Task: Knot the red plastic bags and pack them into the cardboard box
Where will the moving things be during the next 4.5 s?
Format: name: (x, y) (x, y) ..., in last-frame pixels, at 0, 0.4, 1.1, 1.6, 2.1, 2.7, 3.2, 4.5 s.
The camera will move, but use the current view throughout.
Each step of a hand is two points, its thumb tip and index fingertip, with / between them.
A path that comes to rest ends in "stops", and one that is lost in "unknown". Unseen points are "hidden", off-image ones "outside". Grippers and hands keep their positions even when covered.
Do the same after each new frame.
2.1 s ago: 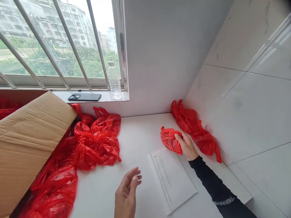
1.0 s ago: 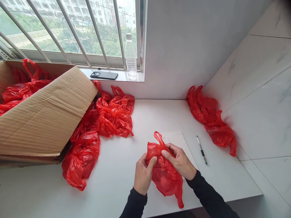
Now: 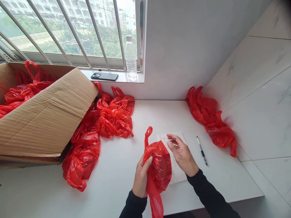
red plastic bag: (158, 167) (160, 168) (155, 161) (155, 163) (157, 169) (156, 162) (157, 163) (150, 160)
left hand: (153, 156)/(156, 153) (160, 162)/(160, 156) (155, 159)/(151, 153) (155, 160)/(151, 153) (157, 167)/(156, 156) (154, 160)/(154, 154) (156, 161)/(156, 160) (151, 159)/(149, 152)
right hand: (168, 143)/(166, 138) (166, 146)/(163, 144) (161, 154)/(158, 148) (161, 158)/(161, 149) (164, 152)/(161, 147) (161, 158)/(162, 145) (161, 156)/(163, 145) (157, 166)/(157, 150)

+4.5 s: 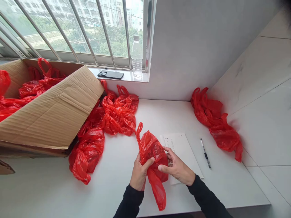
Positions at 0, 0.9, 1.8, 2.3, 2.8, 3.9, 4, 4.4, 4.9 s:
red plastic bag: (153, 157) (154, 155) (119, 152) (100, 139) (119, 114) stops
red plastic bag: (87, 154) (87, 154) (87, 154) (87, 154) (87, 142) (107, 102) (108, 100) stops
red plastic bag: (93, 119) (93, 119) (93, 119) (93, 119) (93, 119) (93, 119) (93, 119) (92, 128) (102, 122)
left hand: (154, 157)/(152, 150) (158, 163)/(154, 150) (122, 151)/(119, 141) (112, 148)/(104, 138) (100, 142)/(79, 135) unknown
right hand: (160, 164)/(160, 148) (161, 160)/(160, 147) (163, 159)/(161, 151) (164, 156)/(161, 151) (170, 150)/(167, 147) (162, 149)/(159, 147) (164, 149)/(160, 148) (165, 153)/(162, 151) (164, 153)/(162, 150)

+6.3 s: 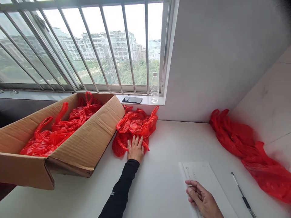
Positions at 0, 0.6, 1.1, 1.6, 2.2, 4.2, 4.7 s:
red plastic bag: (238, 142) (238, 142) (238, 142) (238, 142) (238, 142) (238, 142) (248, 137)
red plastic bag: (130, 142) (135, 142) (135, 142) (141, 146) (140, 115) hidden hidden
left hand: (142, 146)/(143, 137) (154, 129)/(155, 124) (147, 126)/(146, 118) (139, 154)/(137, 144) (137, 119)/(135, 111) (136, 118)/(134, 114) unknown

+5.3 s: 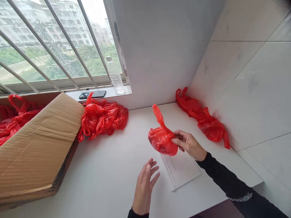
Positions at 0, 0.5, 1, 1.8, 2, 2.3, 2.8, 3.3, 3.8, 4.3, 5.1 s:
red plastic bag: (163, 139) (151, 187) (154, 185) (159, 188) (160, 187) (156, 185) (154, 177) (152, 174) (153, 174) (149, 176) (152, 173)
left hand: (149, 165)/(154, 161) (145, 179)/(149, 179) (149, 183)/(151, 180) (157, 178)/(157, 169) (159, 178)/(159, 169) (154, 175)/(156, 171) (151, 174)/(151, 165) (151, 176)/(149, 164) (151, 178)/(149, 165) (147, 176)/(143, 168) (152, 179)/(145, 164)
right hand: (171, 139)/(169, 138) (164, 164)/(159, 161) (159, 169)/(158, 167) (159, 172)/(155, 164) (159, 169)/(155, 168) (161, 168)/(155, 165) (159, 171)/(154, 166) (159, 172)/(158, 173) (158, 169)/(156, 171) (157, 181)/(154, 175) (160, 168)/(157, 169)

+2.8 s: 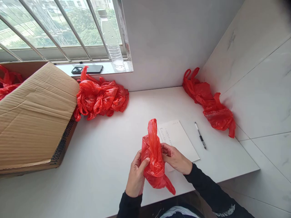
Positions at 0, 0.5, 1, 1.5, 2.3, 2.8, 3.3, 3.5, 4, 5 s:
red plastic bag: (154, 160) (151, 158) (152, 158) (148, 159) (151, 157) (150, 156) (148, 155) stops
left hand: (150, 157)/(150, 148) (150, 159)/(148, 147) (150, 160)/(147, 147) (145, 158)/(142, 150) (150, 162)/(143, 146) (138, 155)/(141, 145) (146, 159)/(138, 145) (147, 158)/(142, 145) (146, 157)/(142, 149) (143, 157)/(147, 150)
right hand: (159, 155)/(153, 149) (158, 155)/(157, 156) (157, 153)/(155, 154) (155, 164)/(152, 158) (160, 151)/(156, 152) (157, 160)/(153, 153) (157, 163)/(153, 150) (156, 162)/(153, 155) (155, 172)/(150, 157) (155, 167)/(151, 163)

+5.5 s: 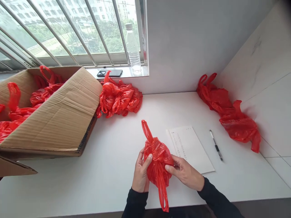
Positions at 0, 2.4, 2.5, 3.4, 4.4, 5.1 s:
red plastic bag: (158, 162) (102, 131) stops
red plastic bag: (240, 128) (190, 142) (164, 161) (171, 170) (171, 168) (168, 168)
left hand: (151, 154)/(150, 147) (167, 152)/(165, 140) (161, 154)/(167, 155) (166, 159)/(165, 164) (163, 156)/(163, 151) (163, 157)/(166, 156)
right hand: (166, 165)/(161, 164) (208, 141)/(202, 139) (193, 150)/(186, 150) (175, 153)/(171, 154) (176, 149)/(171, 149) (175, 154)/(172, 153)

